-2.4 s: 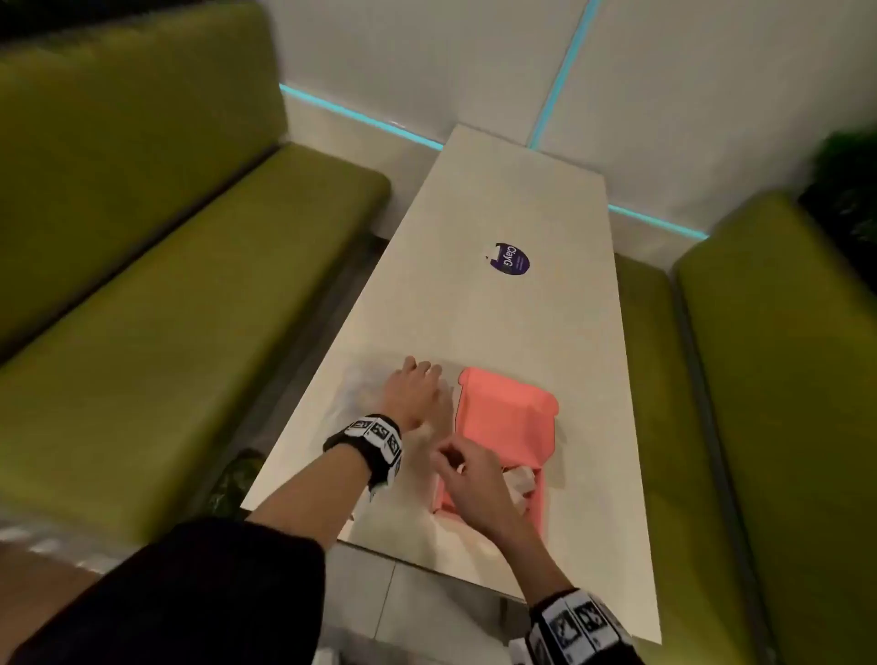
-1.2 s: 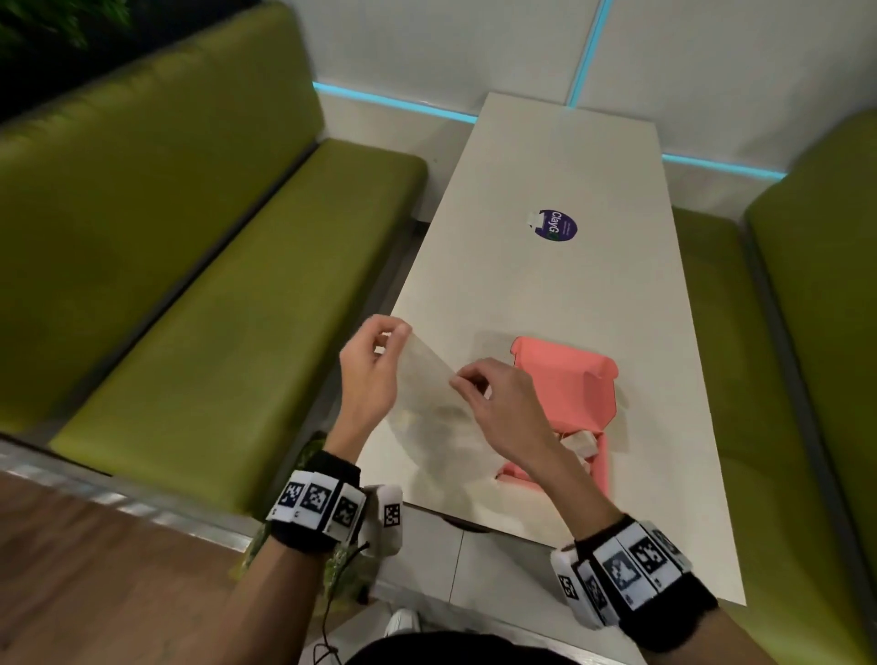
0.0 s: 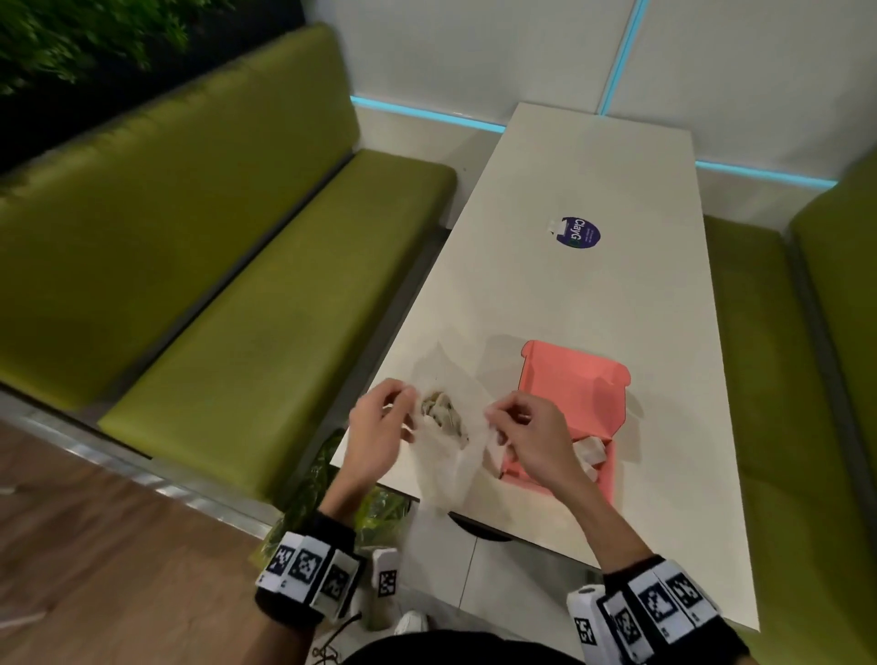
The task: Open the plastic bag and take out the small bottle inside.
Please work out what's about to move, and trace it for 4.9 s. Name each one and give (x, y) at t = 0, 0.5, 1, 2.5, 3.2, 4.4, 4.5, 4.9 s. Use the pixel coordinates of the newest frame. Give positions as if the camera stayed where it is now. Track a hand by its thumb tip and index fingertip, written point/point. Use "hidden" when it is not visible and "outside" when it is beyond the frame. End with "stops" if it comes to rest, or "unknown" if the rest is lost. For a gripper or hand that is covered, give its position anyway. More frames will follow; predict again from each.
translucent plastic bag: (447, 432) (459, 429) (454, 454) (451, 440) (452, 432) (467, 439) (456, 434) (451, 419)
small bunch of white tea bags with yellow tags: hidden hidden hidden hidden (480, 394) (540, 414) (565, 428) (610, 463)
left hand: (410, 392)/(418, 403) (444, 394)/(451, 404) (447, 394)/(451, 406) (434, 400)/(431, 391) (419, 401)/(427, 399) (450, 428)/(458, 394) (437, 416)/(449, 385) (476, 414)/(470, 389)
right hand: (489, 411)/(492, 422) (452, 418)/(444, 427) (455, 438)/(456, 419) (467, 423)/(452, 425) (471, 408)/(466, 392) (539, 395)/(524, 407) (552, 397)/(550, 420) (594, 420)/(601, 453)

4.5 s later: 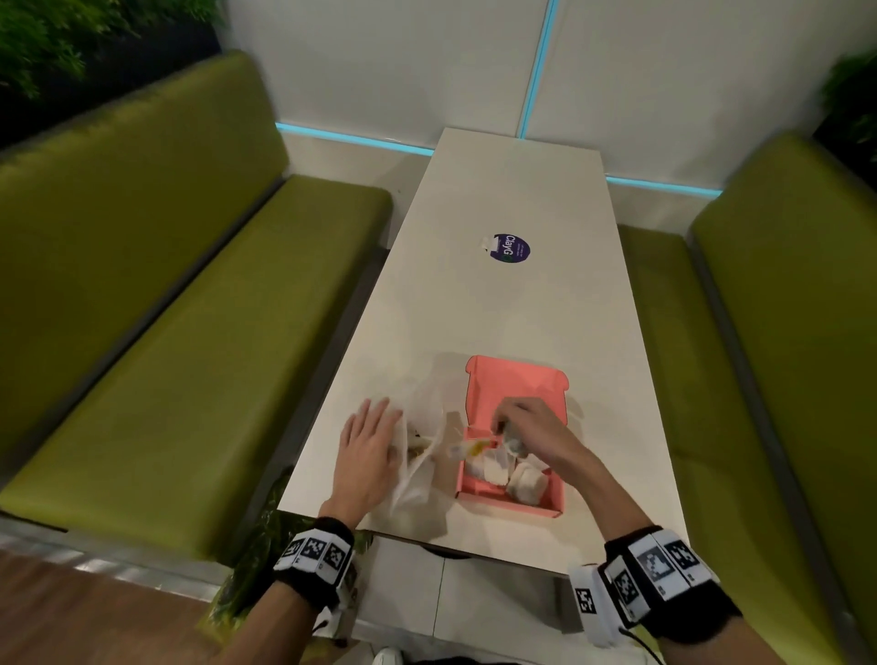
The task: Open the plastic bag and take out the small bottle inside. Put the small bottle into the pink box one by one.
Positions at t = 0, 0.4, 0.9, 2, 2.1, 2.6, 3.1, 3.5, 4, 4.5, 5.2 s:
translucent plastic bag: (408, 459) (402, 444) stops
small bunch of white tea bags with yellow tags: (511, 440) (555, 468) (592, 435) (528, 474) (519, 491) (532, 477) (545, 463) (557, 469) (551, 454) (545, 469) (540, 463)
white tea bag with yellow tag: hidden hidden hidden hidden hidden hidden (521, 476) (519, 459) (532, 451) (529, 459) (521, 461)
left hand: (388, 443)/(397, 410) (426, 437)/(419, 411) (568, 462)/(568, 445) (486, 507)/(492, 495) (480, 505)/(491, 498) (475, 518)/(492, 512) (497, 497)/(516, 472) (513, 455)/(514, 458) (516, 442)/(521, 446) (514, 450)/(519, 454) (498, 514)/(478, 503)
right hand: (496, 411)/(496, 434) (537, 429)/(547, 460) (565, 396)/(573, 426) (518, 469)/(510, 474) (504, 488)/(510, 500) (497, 467)/(494, 460) (524, 470)/(524, 478) (536, 469)/(526, 479) (526, 445)/(521, 445) (520, 463)/(517, 469) (521, 464)/(523, 475)

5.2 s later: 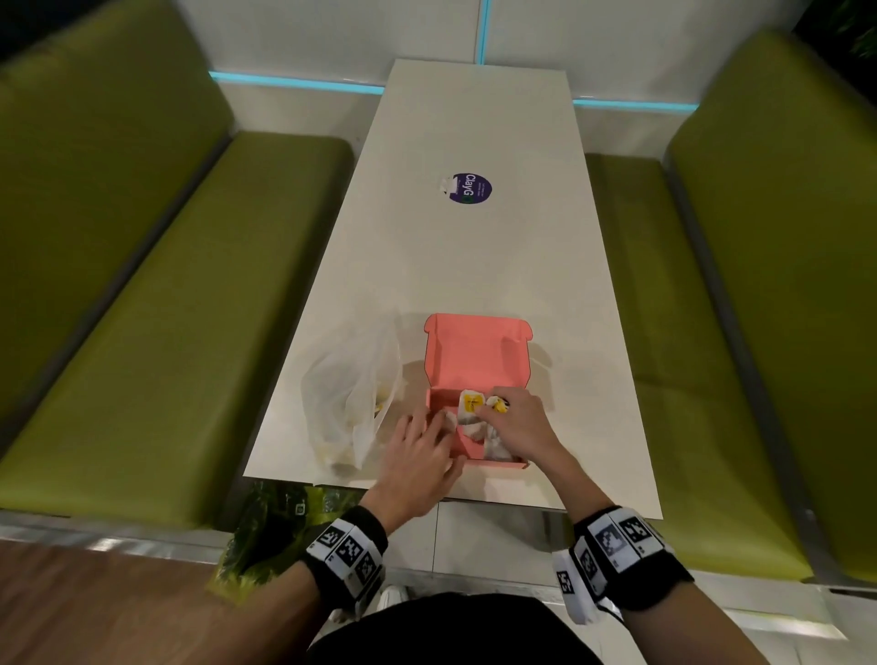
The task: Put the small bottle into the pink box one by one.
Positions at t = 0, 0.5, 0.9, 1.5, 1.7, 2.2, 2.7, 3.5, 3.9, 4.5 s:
small bunch of white tea bags with yellow tags: (497, 404) (460, 400) (473, 400) (473, 421) (458, 423) (470, 415) (484, 407) (496, 397) (487, 419) (491, 405)
white tea bag with yellow tag: (471, 404) (439, 399) stops
white tea bag with yellow tag: hidden hidden hidden (449, 432) (449, 432) (452, 426) (463, 416) (467, 381) (449, 384) (459, 391)
left hand: (460, 458)/(442, 450) (459, 464)/(449, 459) (460, 464)/(447, 459) (444, 452)/(436, 451) (445, 461)/(437, 453) (446, 451)/(438, 447) (455, 412)/(454, 386) (456, 376)/(451, 377) (443, 370)/(445, 379) (452, 375)/(457, 382)
right hand: (479, 408)/(481, 418) (447, 403)/(450, 415) (454, 400)/(461, 391) (463, 424)/(463, 426) (446, 431)/(445, 424) (453, 425)/(452, 417) (461, 417)/(466, 417) (468, 394)/(478, 402) (458, 409)/(457, 412) (463, 400)/(465, 407)

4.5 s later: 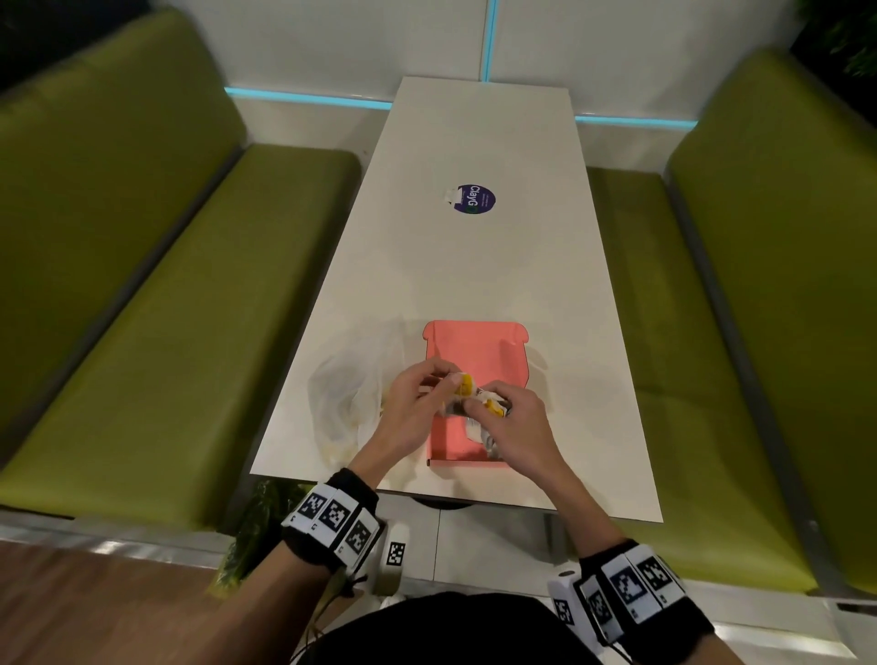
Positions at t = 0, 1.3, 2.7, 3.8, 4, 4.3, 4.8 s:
small bunch of white tea bags with yellow tags: (493, 404) (468, 410) (511, 403) (501, 412) (502, 413) (505, 415) (505, 407)
white tea bag with yellow tag: (462, 389) (446, 404) hidden hidden hidden hidden hidden
white tea bag with yellow tag: hidden hidden (489, 417) (467, 398) (468, 403) (474, 403) (476, 402)
left hand: (455, 375)/(461, 382) (447, 455)/(447, 453) (476, 414)/(485, 386) (464, 386)/(468, 394) (467, 393)/(472, 401) (472, 411)/(472, 399) (460, 410)/(453, 399)
right hand: (466, 399)/(468, 406) (452, 418)/(454, 412) (489, 413)/(501, 425) (474, 408)/(475, 413) (473, 412)/(478, 421) (477, 413)/(478, 421) (479, 406)/(485, 415)

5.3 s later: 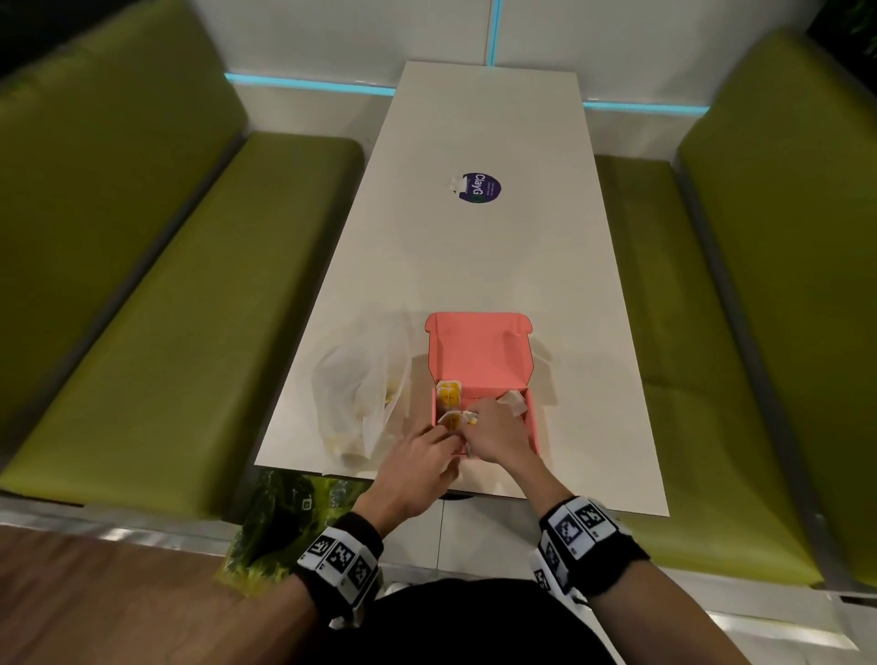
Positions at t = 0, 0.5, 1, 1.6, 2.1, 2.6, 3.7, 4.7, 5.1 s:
small bunch of white tea bags with yellow tags: (470, 417) (464, 405) (530, 409) (538, 422) (546, 433) (565, 403) (536, 401) (523, 383) (497, 385)
white tea bag with yellow tag: (454, 420) (444, 404) stops
white tea bag with yellow tag: (513, 402) (513, 402) (513, 402) (514, 405) (515, 408) (502, 386) (478, 404) (485, 373) (470, 361)
white tea bag with yellow tag: hidden hidden hidden hidden (525, 472) (524, 473) (515, 419) (500, 428) (500, 428)
left hand: (456, 460)/(461, 452) (456, 460)/(457, 446) (472, 438)/(469, 428) (516, 411)/(530, 393) (506, 409)/(515, 391) (495, 377)/(498, 376) (474, 407)/(483, 394) (485, 367)/(475, 361) (455, 349)/(466, 351)
right hand: (457, 424)/(467, 435) (452, 412)/(453, 423) (515, 408)/(514, 421) (506, 457)/(494, 449) (526, 435)/(519, 429) (542, 404)/(537, 402) (519, 410)/(523, 418) (488, 385)/(487, 383) (468, 382)/(461, 374)

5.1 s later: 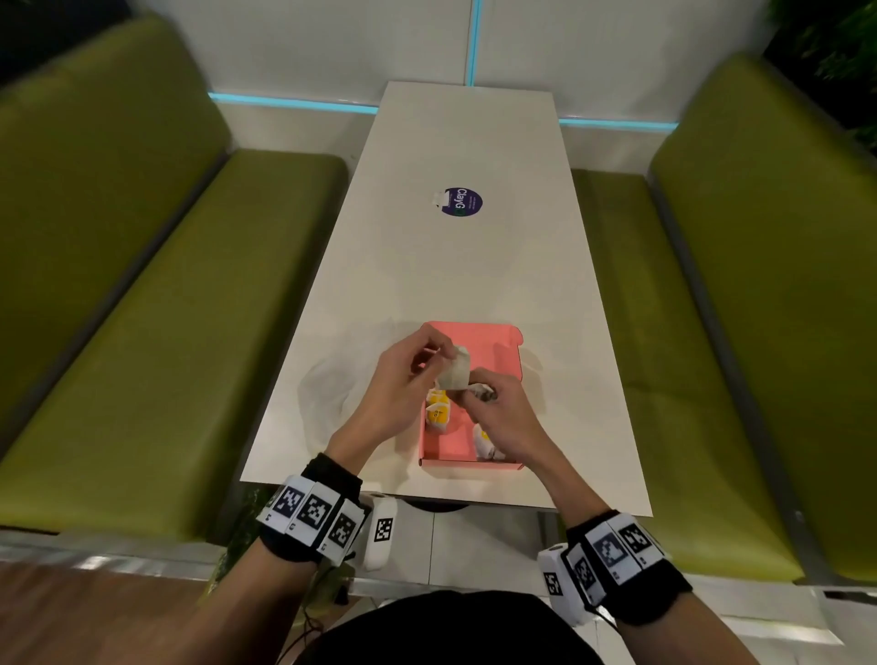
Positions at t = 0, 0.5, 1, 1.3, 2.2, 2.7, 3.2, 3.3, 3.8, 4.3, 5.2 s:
small bunch of white tea bags with yellow tags: (481, 392) (471, 426) (498, 349) (519, 390) (468, 428) (448, 405) (509, 398) (512, 409) (505, 411) (513, 403) (500, 390)
white tea bag with yellow tag: (454, 369) (430, 361) (462, 394) (458, 391) (449, 440) (437, 420) stops
white tea bag with yellow tag: (484, 439) (484, 439) (484, 439) (484, 439) (484, 439) (484, 439) (484, 439) (484, 439) (485, 426) (470, 382) (450, 386)
left hand: (439, 357)/(449, 360) (431, 374)/(440, 344) (453, 406)/(462, 390) (449, 404)/(457, 385) (427, 442)/(423, 435) (450, 471)/(450, 447) (459, 468)/(450, 445) (460, 470)/(448, 445) (471, 433)/(472, 410) (462, 375)/(463, 378) (437, 384)/(443, 385)
right hand: (452, 390)/(446, 382) (442, 425)/(435, 426) (465, 354)/(464, 359) (490, 391)/(485, 395) (451, 432)/(446, 436) (439, 408)/(436, 406) (504, 403)/(499, 408) (508, 414)/(507, 419) (493, 421)/(497, 434) (488, 408)/(486, 414) (468, 381)/(465, 386)

